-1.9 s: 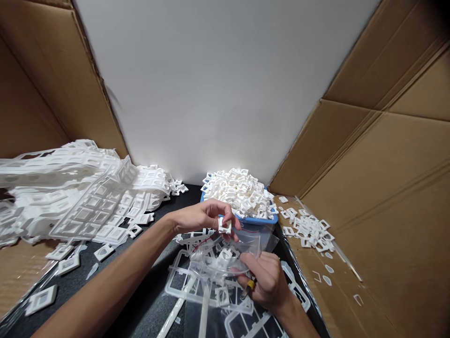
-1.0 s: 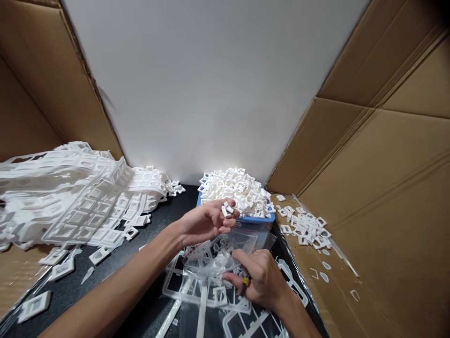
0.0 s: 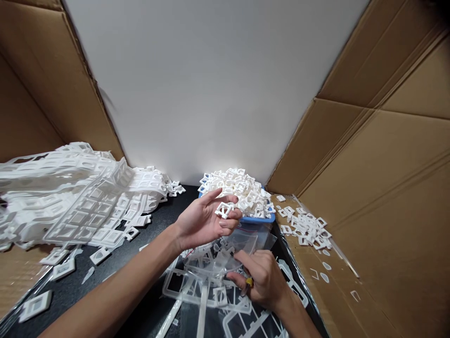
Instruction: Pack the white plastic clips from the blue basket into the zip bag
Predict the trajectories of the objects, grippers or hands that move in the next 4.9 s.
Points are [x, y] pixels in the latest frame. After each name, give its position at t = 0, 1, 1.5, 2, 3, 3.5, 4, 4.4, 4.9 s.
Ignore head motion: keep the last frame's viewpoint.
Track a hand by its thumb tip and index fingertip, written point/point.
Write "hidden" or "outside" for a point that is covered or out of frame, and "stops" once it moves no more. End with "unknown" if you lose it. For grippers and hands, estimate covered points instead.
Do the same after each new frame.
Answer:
clear zip bag: [219, 261] [236, 274] [232, 253] [234, 254] [230, 256] [231, 255] [230, 255] [230, 254] [232, 264]
yellow craft knife: [250, 282] [254, 288] [256, 292] [257, 286] [261, 293] [263, 296] [263, 297] [263, 296] [266, 303]
white plastic clip: hidden hidden hidden hidden [229, 202] [238, 199] [235, 213] [225, 218] hidden
left hand: [225, 190]/[235, 202] [247, 257]/[252, 254] [245, 213]/[243, 207] [256, 195]/[250, 195] [238, 193]/[249, 206] [251, 201]/[253, 200] [252, 205]/[254, 206] [244, 206]/[243, 218] [239, 249]/[251, 255]

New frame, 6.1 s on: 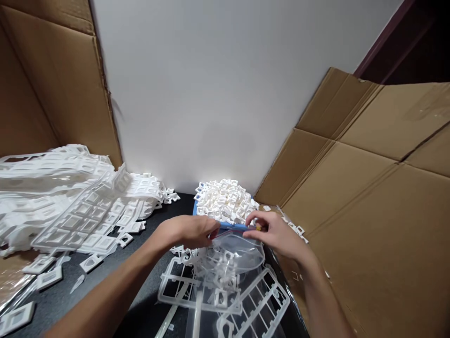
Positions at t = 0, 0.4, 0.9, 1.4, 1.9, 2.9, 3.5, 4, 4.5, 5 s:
clear zip bag: [225, 268] [236, 251] [232, 256] [228, 255] [229, 256] [228, 252] [228, 252] [228, 252] [228, 255] [231, 252]
yellow craft knife: [258, 226] [260, 209] [267, 206] [270, 215] [259, 208] [265, 203] [273, 200] [282, 226] [285, 235] [262, 207]
white plastic clip: hidden hidden hidden hidden [248, 206] [246, 206] [249, 206] [274, 233] [286, 252] [286, 252]
left hand: [218, 242]/[214, 240] [224, 218]/[219, 222] [214, 229]/[215, 229] [222, 225]/[219, 224] [230, 235]/[225, 239] [246, 207]/[242, 224] [247, 205]/[244, 224] [229, 203]/[222, 210] [225, 232]/[226, 234] [231, 234]/[223, 243]
right hand: [245, 229]/[250, 228] [252, 210]/[253, 210] [256, 207]/[259, 209] [259, 216]/[263, 224] [249, 209]/[246, 211] [244, 201]/[249, 209] [253, 194]/[255, 210] [273, 232]/[281, 236] [286, 251]/[288, 243] [251, 209]/[250, 206]

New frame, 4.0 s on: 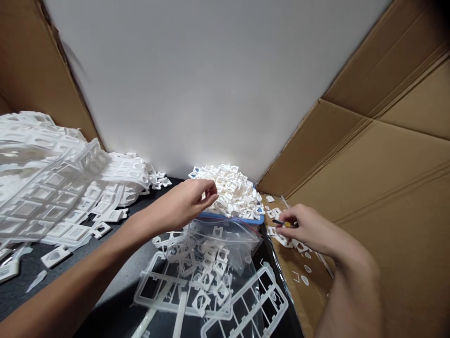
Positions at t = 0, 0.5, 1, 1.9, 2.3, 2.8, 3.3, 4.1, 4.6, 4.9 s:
clear zip bag: [213, 265] [214, 267] [216, 266] [221, 266] [219, 262] [219, 263] [219, 263] [223, 263] stops
yellow craft knife: [286, 224] [287, 231] [263, 200] [264, 197] [265, 196] [266, 199] [267, 202] [239, 224] [266, 209] [266, 207]
white plastic clip: [276, 232] [286, 251] stops
white plastic clip: hidden hidden hidden hidden hidden hidden [258, 197] [230, 234] stops
left hand: [222, 195]/[213, 204] [215, 229]/[217, 232] [222, 235]/[211, 244] [214, 254]/[219, 264] [223, 232]/[223, 241] [221, 226]/[221, 233] [222, 227]/[217, 236] [221, 215]/[209, 224] [212, 256]/[209, 253] [207, 256]/[206, 258]
right hand: [275, 230]/[284, 236] [286, 249]/[289, 240] [251, 201]/[250, 197] [252, 188]/[250, 188] [255, 195]/[257, 191] [256, 192]/[259, 200] [253, 200]/[257, 204] [230, 228]/[227, 222] [263, 220]/[264, 215] [263, 218]/[259, 210]

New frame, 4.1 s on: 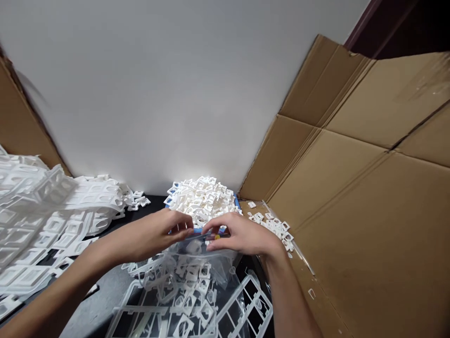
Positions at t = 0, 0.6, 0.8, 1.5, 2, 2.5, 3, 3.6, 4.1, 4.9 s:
yellow craft knife: [217, 237] [249, 216] [248, 215] [257, 203] [248, 209] [236, 213] [243, 209] [239, 213] [218, 241] [217, 240]
white plastic clip: hidden hidden hidden [248, 204] [239, 210] hidden hidden hidden hidden hidden
left hand: [198, 230]/[188, 241] [190, 276]/[188, 272] [185, 276]/[185, 278] [191, 273]/[190, 278] [194, 267]/[194, 276] [198, 248]/[198, 252] [199, 249]/[196, 254] [188, 270]/[188, 275] [186, 280]/[196, 284] [185, 279]/[200, 284]
right hand: [208, 243]/[205, 237] [247, 228]/[247, 222] [247, 226]/[243, 218] [248, 210]/[249, 202] [238, 217]/[233, 208] [229, 223]/[229, 212] [240, 211]/[234, 211] [238, 217]/[240, 222] [220, 253]/[208, 246] [217, 200]/[220, 195]

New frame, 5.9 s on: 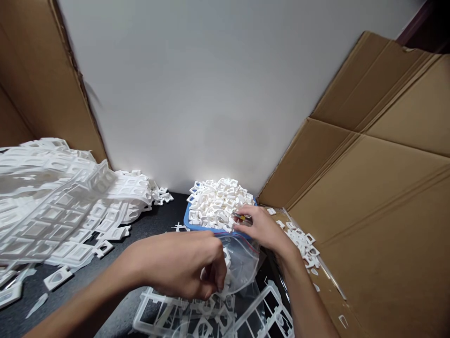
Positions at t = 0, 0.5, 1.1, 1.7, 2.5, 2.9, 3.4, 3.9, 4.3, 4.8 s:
yellow craft knife: [243, 218] [256, 216] [239, 223] [252, 213] [250, 210] [251, 207] [261, 204] [250, 219] [248, 209] [242, 212]
white plastic clip: hidden hidden hidden hidden hidden hidden [247, 204] [235, 234] hidden hidden
left hand: [203, 289]/[222, 300] [206, 278]/[222, 290] [205, 278]/[221, 289] [206, 275]/[219, 286] [201, 276]/[219, 286] [200, 275]/[220, 284] [201, 273]/[219, 285] [202, 275]/[219, 287] [205, 278]/[216, 292] [206, 279]/[214, 293]
right hand: [235, 226]/[235, 222] [242, 223]/[242, 225] [229, 235]/[230, 224] [239, 215]/[245, 220] [237, 213]/[235, 211] [241, 203]/[240, 196] [242, 202]/[244, 200] [230, 223]/[231, 231] [233, 209]/[232, 208] [233, 206]/[232, 203]

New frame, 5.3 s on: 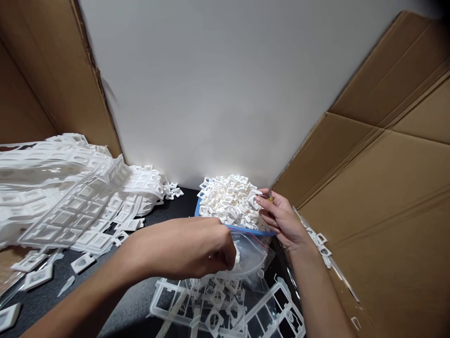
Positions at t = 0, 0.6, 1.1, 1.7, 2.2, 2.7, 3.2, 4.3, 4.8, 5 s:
clear zip bag: [229, 284] [229, 285] [229, 285] [228, 285] [228, 283] [227, 275] stops
yellow craft knife: [271, 199] [276, 200] [265, 213] hidden hidden [260, 207] [262, 215] [245, 232] [254, 231] [257, 214]
left hand: [219, 266]/[218, 282] [217, 267]/[218, 284] [223, 264]/[226, 279] [218, 261]/[224, 279] [218, 261]/[224, 278] [224, 223]/[222, 229] [226, 213]/[226, 200] [232, 206]/[227, 213] [225, 211]/[226, 211] [220, 218]/[222, 212]
right hand: [256, 197]/[258, 195] [265, 202]/[261, 195] [248, 213]/[243, 218] [244, 208]/[241, 200] [239, 216]/[238, 203] [253, 205]/[248, 200] [248, 221]/[245, 215] [243, 245]/[238, 240] [242, 237]/[243, 241] [238, 220]/[238, 218]

